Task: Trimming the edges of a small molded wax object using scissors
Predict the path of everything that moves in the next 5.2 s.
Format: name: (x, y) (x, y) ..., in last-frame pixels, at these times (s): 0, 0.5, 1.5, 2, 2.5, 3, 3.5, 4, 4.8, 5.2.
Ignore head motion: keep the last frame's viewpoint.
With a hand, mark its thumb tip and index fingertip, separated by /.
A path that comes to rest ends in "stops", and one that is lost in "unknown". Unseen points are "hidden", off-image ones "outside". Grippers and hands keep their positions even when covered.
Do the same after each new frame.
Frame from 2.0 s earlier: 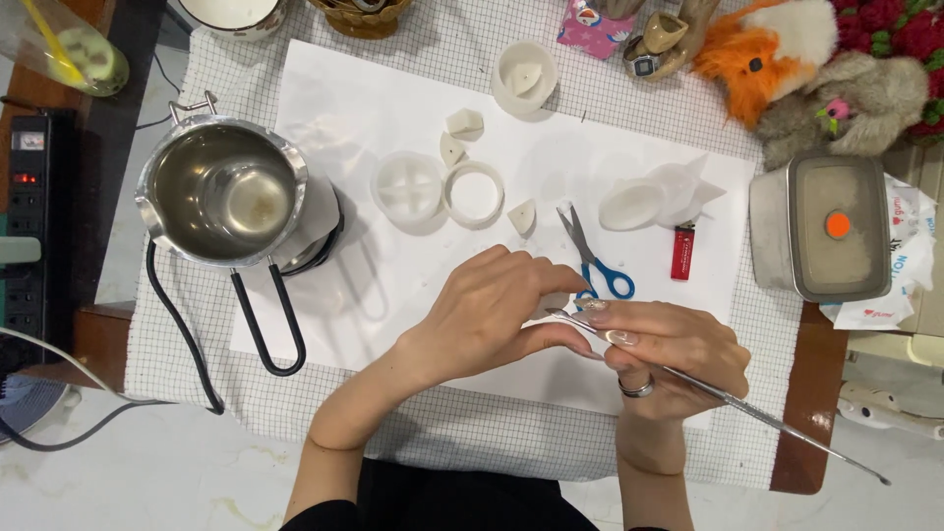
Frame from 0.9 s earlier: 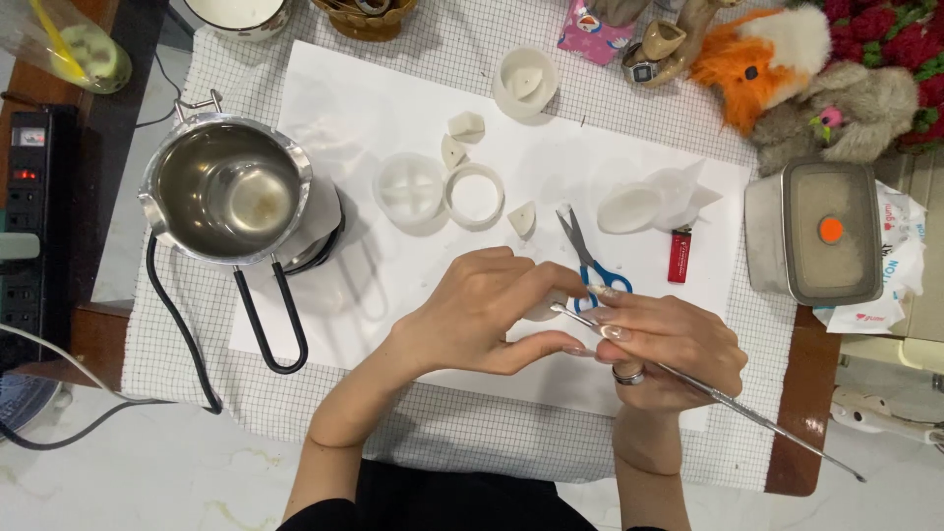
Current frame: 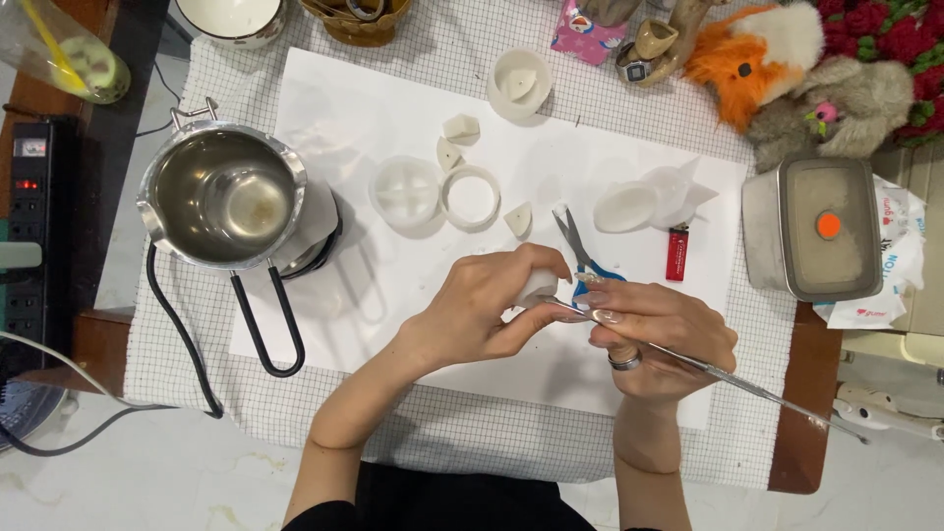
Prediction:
small round white wax piece: (537, 286) (527, 310) (542, 286) (521, 322) (509, 342) (509, 321) (498, 282) (520, 266) (546, 290) (531, 301)
long metal sculpting tool: (704, 367) (702, 371) (707, 346) (695, 352) (676, 363) (701, 381) (689, 346) (703, 340) (695, 349) (687, 344)
left hand: (574, 309)/(566, 273) (566, 308)/(555, 318) (580, 305)/(578, 272) (557, 351)/(546, 333) (555, 380)/(519, 363) (545, 397)/(538, 336) (550, 294)/(539, 304) (549, 296)/(541, 237) (584, 324)/(588, 279) (573, 307)/(565, 296)
right hand: (584, 337)/(601, 329) (574, 337)/(591, 334) (594, 318)/(606, 313) (569, 323)/(584, 329) (550, 338)/(560, 346) (598, 365)/(610, 354) (578, 321)/(585, 319) (600, 317)/(609, 317) (592, 328)/(597, 324) (587, 324)/(592, 316)

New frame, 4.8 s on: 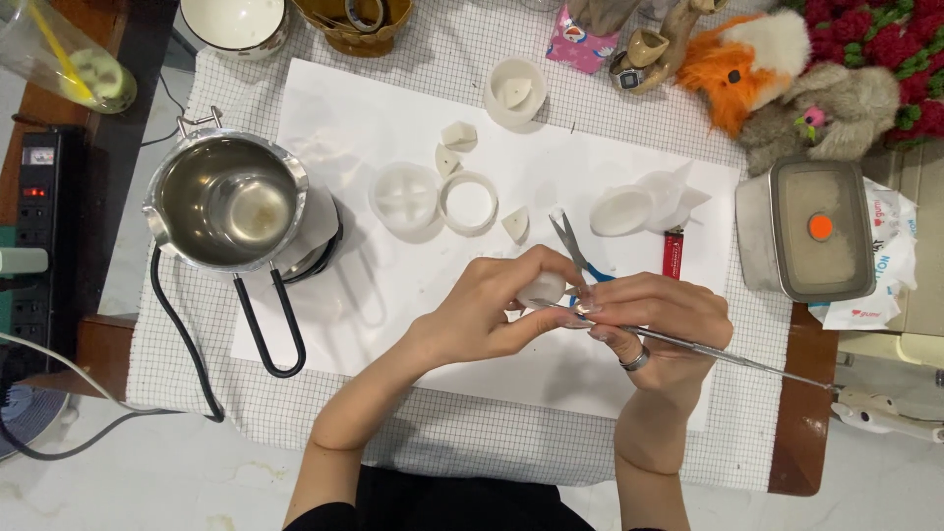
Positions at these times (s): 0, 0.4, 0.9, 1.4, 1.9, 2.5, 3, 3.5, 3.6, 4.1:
small round white wax piece: (541, 288) (527, 299) (507, 250) (498, 246) (521, 266) (551, 315) (535, 327) (531, 333) (529, 332) (524, 321)
long metal sculpting tool: (687, 344) (679, 338) (686, 350) (661, 359) (776, 334) (683, 359) (684, 366) (671, 351) (668, 349) (652, 344)
left hand: (579, 321)/(583, 277) (568, 305)/(561, 294) (559, 315)/(539, 235) (549, 275)/(534, 242) (565, 289)/(561, 269) (588, 370)/(583, 319) (581, 377)/(562, 329) (584, 353)/(557, 328) (585, 348)/(558, 327) (584, 326)/(556, 310)
right hand: (587, 324)/(592, 321) (582, 320)/(587, 313) (606, 327)/(611, 322) (583, 323)/(581, 324) (699, 343)/(664, 305) (608, 366)/(607, 343) (612, 380)/(604, 360) (602, 369)/(597, 347) (598, 367)/(594, 343) (590, 350)/(587, 329)

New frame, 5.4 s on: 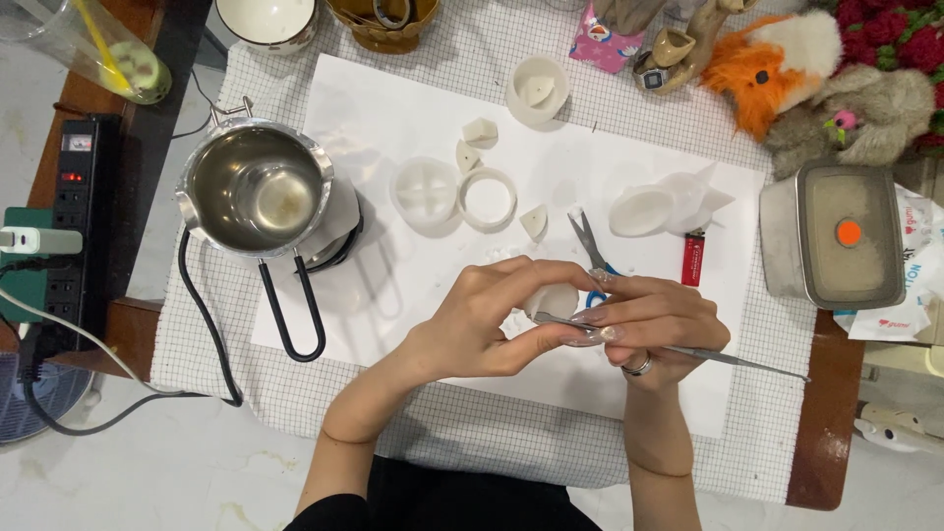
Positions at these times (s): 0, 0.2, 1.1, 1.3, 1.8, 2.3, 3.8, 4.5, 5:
small round white wax piece: (552, 302) (555, 301) (545, 297) (555, 266) (537, 243) (534, 245) (546, 274) (533, 267) (538, 280)
long metal sculpting tool: (671, 347) (674, 349) (653, 342) (692, 340) (704, 347) (741, 361) (641, 344) (671, 354) (678, 365)
left hand: (591, 330)/(597, 276) (593, 326)/(594, 278) (588, 317)/(575, 275) (571, 307)/(588, 226) (575, 280)/(567, 209) (585, 287)/(562, 218) (589, 298)/(574, 243) (579, 301)/(561, 235) (576, 302)/(567, 258)
right hand: (608, 361)/(607, 342) (608, 356)/(608, 339) (599, 339)/(601, 324) (647, 340)/(644, 323) (621, 314)/(640, 296) (687, 346)/(688, 326) (594, 330)/(595, 308) (622, 347)/(616, 321) (626, 363)/(612, 335)

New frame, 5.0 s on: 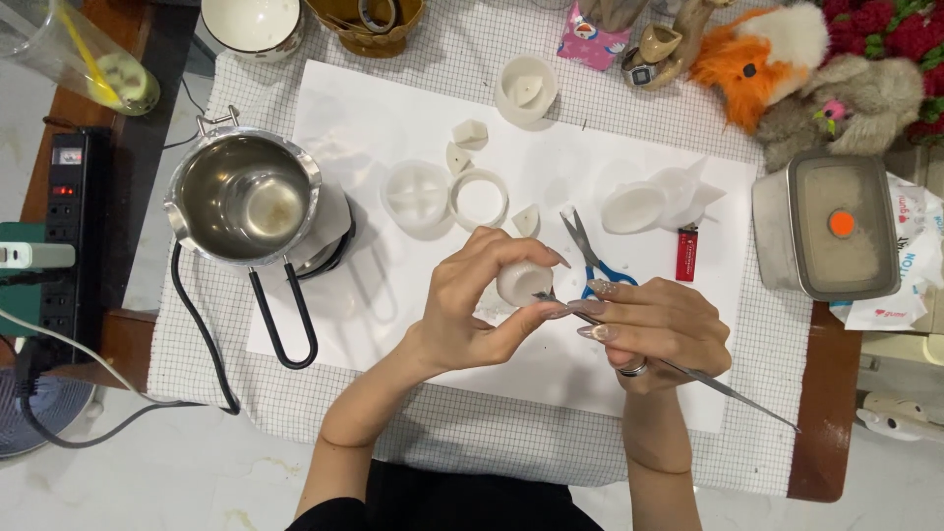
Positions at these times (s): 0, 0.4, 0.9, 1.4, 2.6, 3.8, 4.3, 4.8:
small round white wax piece: (524, 282) (521, 283) (514, 292) (516, 299) (518, 299) (516, 307) (512, 317) (532, 309)
long metal sculpting tool: (667, 363) (672, 358) (665, 353) (670, 362) (682, 365) (680, 358) (684, 363) (696, 358)
left hand: (563, 303)/(552, 259) (568, 319)/(549, 259) (567, 321)/(544, 261) (565, 322)/(542, 274) (568, 330)/(553, 278) (570, 321)/(558, 294) (562, 328)/(553, 313) (573, 346)/(564, 272)
right hand: (615, 363)/(602, 334) (618, 369)/(604, 345) (617, 371)/(600, 341) (620, 374)/(603, 345) (626, 372)/(611, 355) (622, 368)/(606, 349) (617, 376)/(605, 354) (633, 362)/(617, 341)

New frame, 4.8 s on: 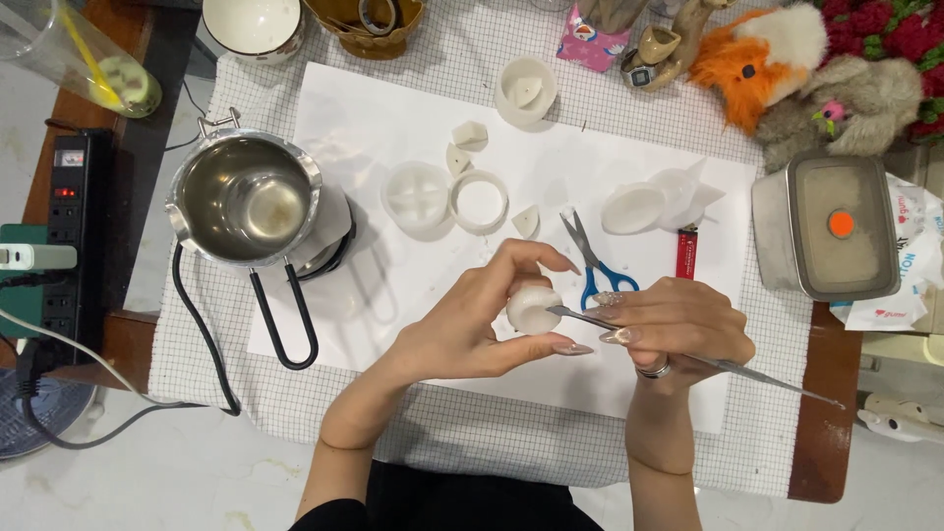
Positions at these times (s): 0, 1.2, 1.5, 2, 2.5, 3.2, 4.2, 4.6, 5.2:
small round white wax piece: (533, 308) (529, 283) (524, 290) (519, 303) (514, 316) (510, 329) (530, 277) (535, 268) (534, 279)
long metal sculpting tool: (696, 357) (671, 368) (673, 373) (675, 372) (680, 374) (683, 372) (689, 364) (681, 365) (677, 362)
left hand: (573, 346)/(565, 272) (568, 313)/(560, 262) (570, 318)/(559, 279) (570, 317)/(558, 298) (565, 328)/(547, 325) (563, 331)/(542, 337) (563, 307)/(564, 264) (566, 297)/(577, 240) (563, 297)/(562, 261)
right hand: (633, 362)/(618, 341) (610, 361)/(598, 338) (607, 366)/(595, 346) (611, 371)/(595, 348) (609, 376)/(595, 357) (613, 378)/(596, 359) (613, 351)/(618, 319) (605, 344)/(601, 321) (594, 339)/(605, 321)

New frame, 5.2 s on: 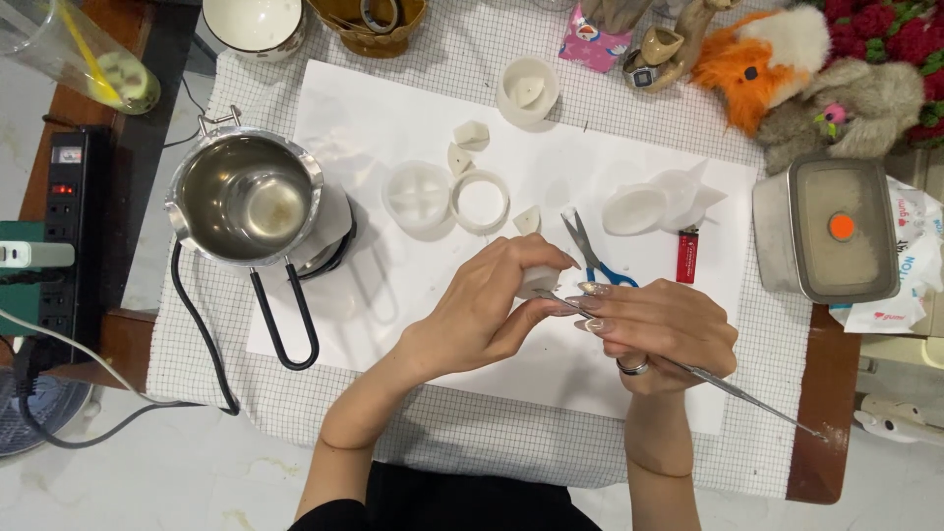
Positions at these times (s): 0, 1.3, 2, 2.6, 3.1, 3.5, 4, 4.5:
small round white wax piece: (537, 280) (533, 279) (524, 306) (499, 267) (497, 256) (534, 270) (531, 288) (498, 258)
long metal sculpting tool: (680, 364) (677, 363) (690, 355) (672, 365) (708, 387) (671, 368) (679, 350) (676, 354)
left hand: (566, 299)/(565, 263) (570, 323)/(567, 257) (559, 305)/(558, 306) (562, 311)/(539, 261) (551, 266)/(531, 241) (565, 322)/(563, 251) (566, 306)/(565, 281) (553, 284)/(536, 250)
right hand: (597, 340)/(608, 322) (584, 348)/(608, 313) (598, 351)/(594, 336) (598, 342)/(600, 336) (628, 371)/(620, 350) (591, 341)/(592, 330) (595, 332)/(597, 327) (592, 321)/(597, 327)

